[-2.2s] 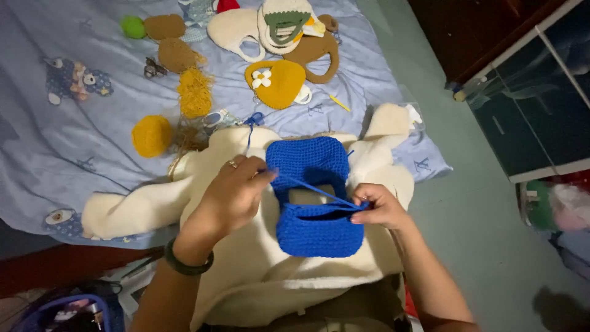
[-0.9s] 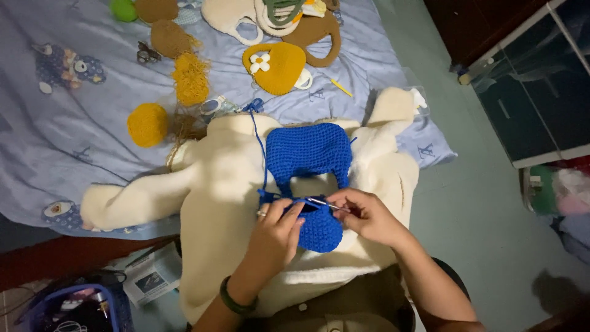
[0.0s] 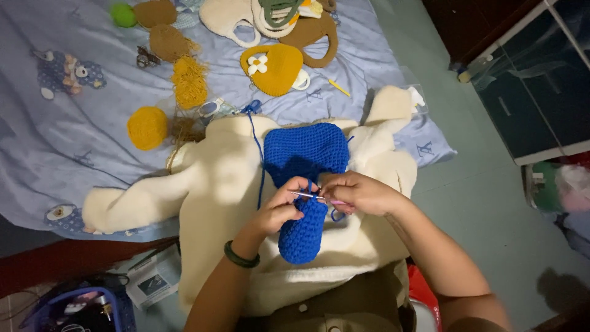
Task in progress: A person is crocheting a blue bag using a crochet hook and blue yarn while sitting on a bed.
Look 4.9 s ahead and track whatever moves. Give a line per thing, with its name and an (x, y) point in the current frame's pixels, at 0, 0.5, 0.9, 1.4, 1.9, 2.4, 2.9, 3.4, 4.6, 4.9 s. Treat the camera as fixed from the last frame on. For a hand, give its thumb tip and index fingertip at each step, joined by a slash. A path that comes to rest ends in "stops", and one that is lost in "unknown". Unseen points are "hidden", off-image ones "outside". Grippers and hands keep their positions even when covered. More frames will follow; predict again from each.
blue crocheted bag with attached yarn: (304, 189) (305, 188) (304, 188) (304, 187) (305, 185) (307, 180) stops
pink-handled crochet hook: (324, 199) (323, 202) (322, 205) (324, 204) (323, 201) (329, 196) (351, 199) (357, 209) (354, 216) (360, 223)
left hand: (299, 218)/(317, 189) (305, 218)/(315, 191) (300, 220)/(308, 191) (306, 222)/(314, 195) (313, 219)/(318, 190) (320, 214)/(314, 188) (329, 207)/(328, 189) (330, 210)/(334, 194) (342, 219)/(331, 204) (342, 227)/(338, 218)
right hand: (328, 194)/(329, 206) (330, 200)/(328, 211) (324, 214)/(319, 211) (323, 212)/(320, 209) (321, 206)/(323, 207) (331, 202)/(325, 194) (355, 202)/(347, 192) (374, 211)/(356, 209) (367, 222)/(351, 214) (380, 228)/(356, 217)

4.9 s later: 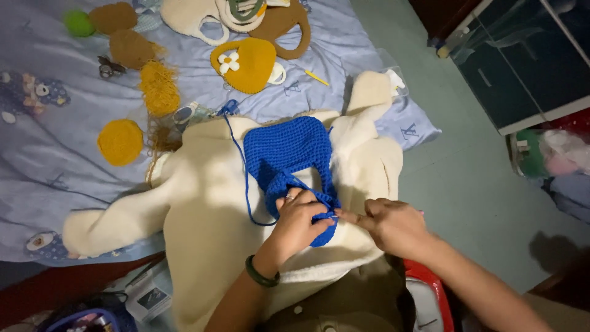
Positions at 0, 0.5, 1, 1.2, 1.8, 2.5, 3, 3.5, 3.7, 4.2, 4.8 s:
blue crocheted bag with attached yarn: (293, 177) (292, 176) (292, 175) (293, 178) (292, 179) (291, 174) (293, 179) (294, 173) (300, 176) (311, 206) (296, 170)
pink-handled crochet hook: (348, 217) (344, 217) (339, 210) (330, 217) (354, 220) (355, 225) (340, 204) (348, 193) (364, 175) (362, 193) (341, 190)
left hand: (331, 222)/(326, 213) (332, 227)/(324, 215) (330, 218)/(320, 192) (330, 221)/(319, 200) (319, 239)/(316, 223) (316, 240)/(315, 228) (310, 220)/(311, 208) (302, 217)/(316, 199) (265, 207)/(287, 200) (311, 216)/(310, 159) (305, 222)/(289, 166)
right hand: (368, 219)/(343, 211) (341, 220)/(326, 217) (343, 217)/(331, 201) (332, 224)/(317, 203) (353, 224)/(348, 225) (364, 228)/(352, 228) (340, 210)/(333, 199) (334, 210)/(331, 178) (342, 197)/(339, 164) (347, 220)/(329, 195) (332, 198)/(332, 196)

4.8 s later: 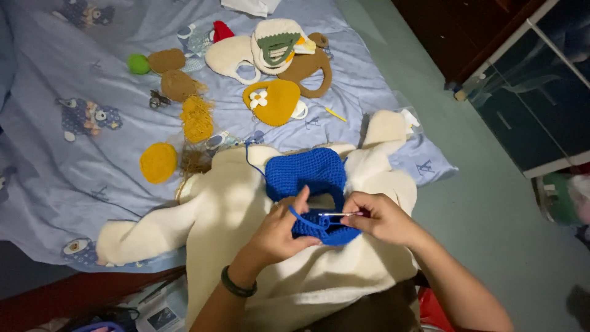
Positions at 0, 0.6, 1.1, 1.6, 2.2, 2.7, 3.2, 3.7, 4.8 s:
blue crocheted bag with attached yarn: (312, 194) (306, 195) (304, 195) (305, 195) (305, 194) (304, 191) (303, 192) (302, 189) (301, 186)
pink-handled crochet hook: (352, 214) (316, 231) (321, 225) (301, 223) (292, 222) (290, 223) (289, 214) (284, 213) (299, 223)
left hand: (317, 244)/(305, 189) (308, 236)/(280, 191) (265, 220)/(276, 219) (277, 224)/(273, 234) (258, 224)/(247, 226) (280, 227)/(274, 211) (275, 210)/(272, 205) (269, 202)/(269, 203) (281, 229)/(283, 224)
right hand: (344, 222)/(344, 219) (317, 238)/(310, 222) (302, 244)/(307, 214) (302, 226)/(289, 216) (293, 223)/(274, 208) (290, 221)/(271, 209) (293, 216)/(278, 202) (287, 219)/(278, 201) (297, 215)/(288, 199)

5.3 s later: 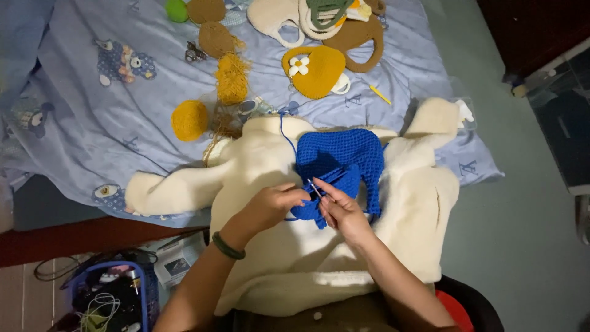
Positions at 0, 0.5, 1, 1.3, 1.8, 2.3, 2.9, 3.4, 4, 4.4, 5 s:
pink-handled crochet hook: (324, 202) (328, 206) (325, 217) (323, 209) (319, 209) (335, 199) (337, 212) (338, 229) (333, 231) (321, 232) (321, 235)
left hand: (304, 204)/(310, 200) (304, 201)/(309, 194) (301, 202)/(308, 196) (301, 201)/(307, 198) (299, 204)/(302, 194) (291, 199)/(295, 196) (296, 204)/(300, 199) (299, 212)/(298, 208) (313, 221)/(313, 216) (299, 226)/(294, 204) (294, 222)/(295, 224)
right hand: (324, 200)/(317, 181) (327, 200)/(322, 181) (322, 207)/(313, 186) (323, 199)/(315, 179) (319, 202)/(313, 186) (327, 202)/(304, 201) (329, 217)/(305, 207) (325, 230)/(307, 212) (332, 232)/(313, 217) (323, 235)/(317, 233) (322, 238)/(317, 236)

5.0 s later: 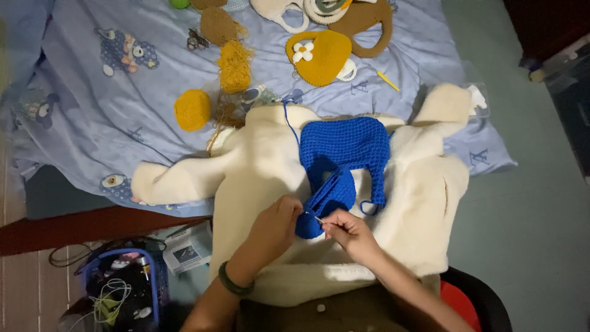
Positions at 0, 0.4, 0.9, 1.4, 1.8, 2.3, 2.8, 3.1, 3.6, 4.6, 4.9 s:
blue crocheted bag with attached yarn: (339, 173) (340, 172) (338, 174) (339, 171) (339, 170) (339, 181) (337, 186) stops
pink-handled crochet hook: (324, 223) (319, 220) (320, 219) (324, 214) (331, 210) (348, 218) (364, 212) (353, 212) (347, 221) (353, 220) (356, 215)
left hand: (296, 210)/(298, 212) (300, 208)/(299, 210) (302, 198)/(304, 200) (323, 218)/(311, 193) (315, 206)/(313, 189) (318, 213)/(324, 207) (319, 205)/(329, 196) (321, 209)/(328, 200) (324, 214)/(331, 208) (338, 221)/(338, 206) (343, 217)/(341, 202)
right hand: (326, 226)/(320, 224) (323, 222)/(315, 228) (324, 222)/(317, 229) (326, 216)/(316, 220) (331, 210)/(324, 206) (351, 219)/(340, 218) (358, 220)/(347, 205) (353, 215)/(346, 212) (339, 225)/(348, 227) (346, 219)/(340, 221) (355, 217)/(348, 209)

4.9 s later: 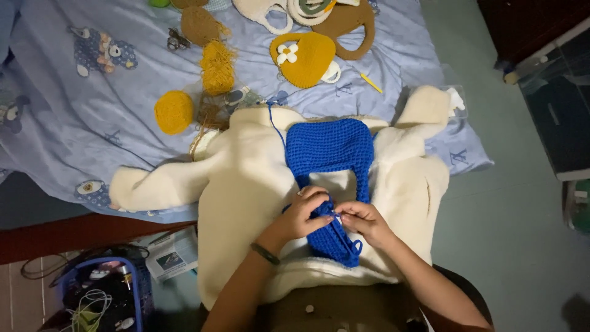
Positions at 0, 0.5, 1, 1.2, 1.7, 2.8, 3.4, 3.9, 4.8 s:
blue crocheted bag with attached yarn: (328, 188) (330, 185) (331, 189) (324, 192) (314, 195) stops
pink-handled crochet hook: (345, 216) (351, 206) (359, 196) (360, 203) (372, 210) (350, 217) (337, 217) (330, 212) (335, 215)
left hand: (332, 218)/(330, 203) (339, 213)/(337, 193) (363, 213)/(361, 181) (350, 210)/(352, 186) (327, 229)/(335, 219) (338, 226)/(333, 214) (318, 222)/(326, 199) (319, 194)/(317, 199) (306, 221)/(316, 181)
right hand: (344, 218)/(336, 210) (348, 211)/(347, 196) (362, 203)/(360, 195) (359, 202)/(350, 197) (348, 214)/(345, 217) (338, 212)/(353, 230) (316, 220)/(333, 203) (304, 217)/(316, 209) (332, 220)/(325, 197)

